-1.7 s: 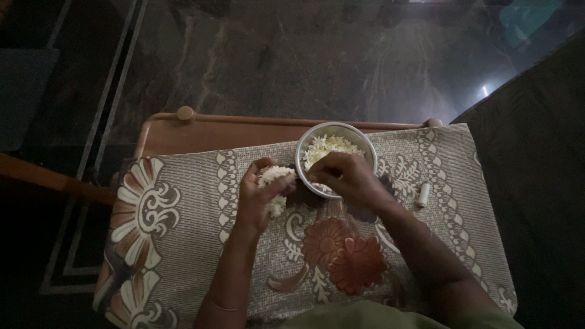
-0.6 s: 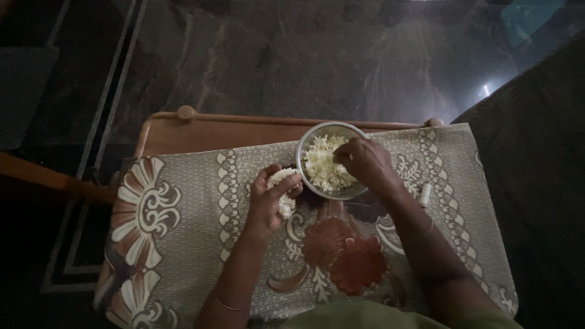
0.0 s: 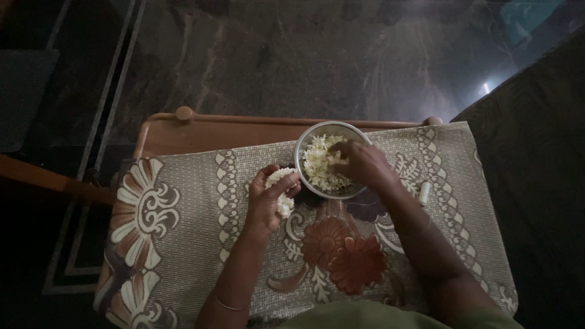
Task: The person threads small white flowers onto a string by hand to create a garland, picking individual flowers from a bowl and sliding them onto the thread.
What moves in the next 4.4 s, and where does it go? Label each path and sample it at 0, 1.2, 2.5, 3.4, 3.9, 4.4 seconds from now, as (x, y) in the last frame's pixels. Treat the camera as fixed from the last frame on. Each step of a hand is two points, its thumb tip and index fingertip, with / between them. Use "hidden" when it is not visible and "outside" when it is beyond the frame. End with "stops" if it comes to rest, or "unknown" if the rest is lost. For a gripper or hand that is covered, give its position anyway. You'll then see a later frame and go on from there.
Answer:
right hand: (330, 166)/(331, 155) (304, 177)/(308, 174) (302, 192)/(307, 186) (326, 183)/(313, 173) (333, 168)/(334, 161) (344, 158)/(342, 154)

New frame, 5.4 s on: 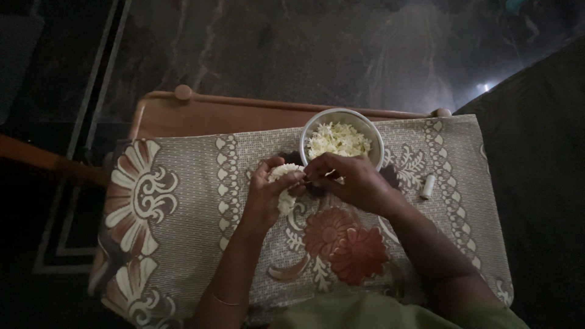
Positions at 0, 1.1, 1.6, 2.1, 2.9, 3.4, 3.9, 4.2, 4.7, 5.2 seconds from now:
white flower garland: (285, 182) (288, 184) (283, 180) (280, 178) stops
left hand: (296, 175)/(282, 159) (301, 178)/(291, 161) (293, 174)/(280, 157) (290, 171)/(275, 157) (289, 167)/(274, 157) (286, 166)/(271, 155) (284, 167)/(270, 155) (285, 166)/(271, 152) (286, 172)/(275, 157) (287, 170)/(272, 157)
right hand: (318, 181)/(312, 170) (310, 177)/(316, 146) (326, 159)/(330, 137) (345, 145)/(342, 145) (328, 149)/(324, 138) (309, 165)/(305, 160) (302, 170)/(299, 164) (300, 179)/(296, 166) (326, 184)/(298, 173) (338, 152)/(337, 150)

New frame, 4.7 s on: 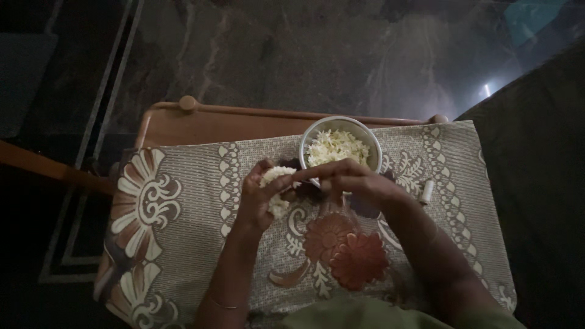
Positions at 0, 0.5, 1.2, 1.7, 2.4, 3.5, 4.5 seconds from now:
right hand: (324, 189)/(297, 177) (337, 158)/(337, 155) (339, 153)/(338, 146) (320, 161)/(316, 158) (303, 179)/(299, 168) (302, 180)/(301, 172) (307, 183)/(296, 174)

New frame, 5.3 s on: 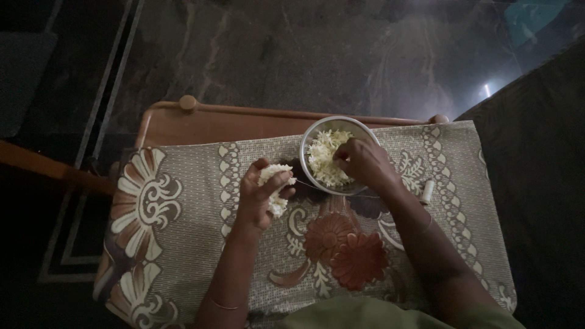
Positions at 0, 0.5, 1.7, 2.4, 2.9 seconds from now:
right hand: (336, 162)/(336, 159) (338, 157)/(338, 154) (310, 168)/(301, 161) (298, 177)/(295, 170) (299, 193)/(289, 172)

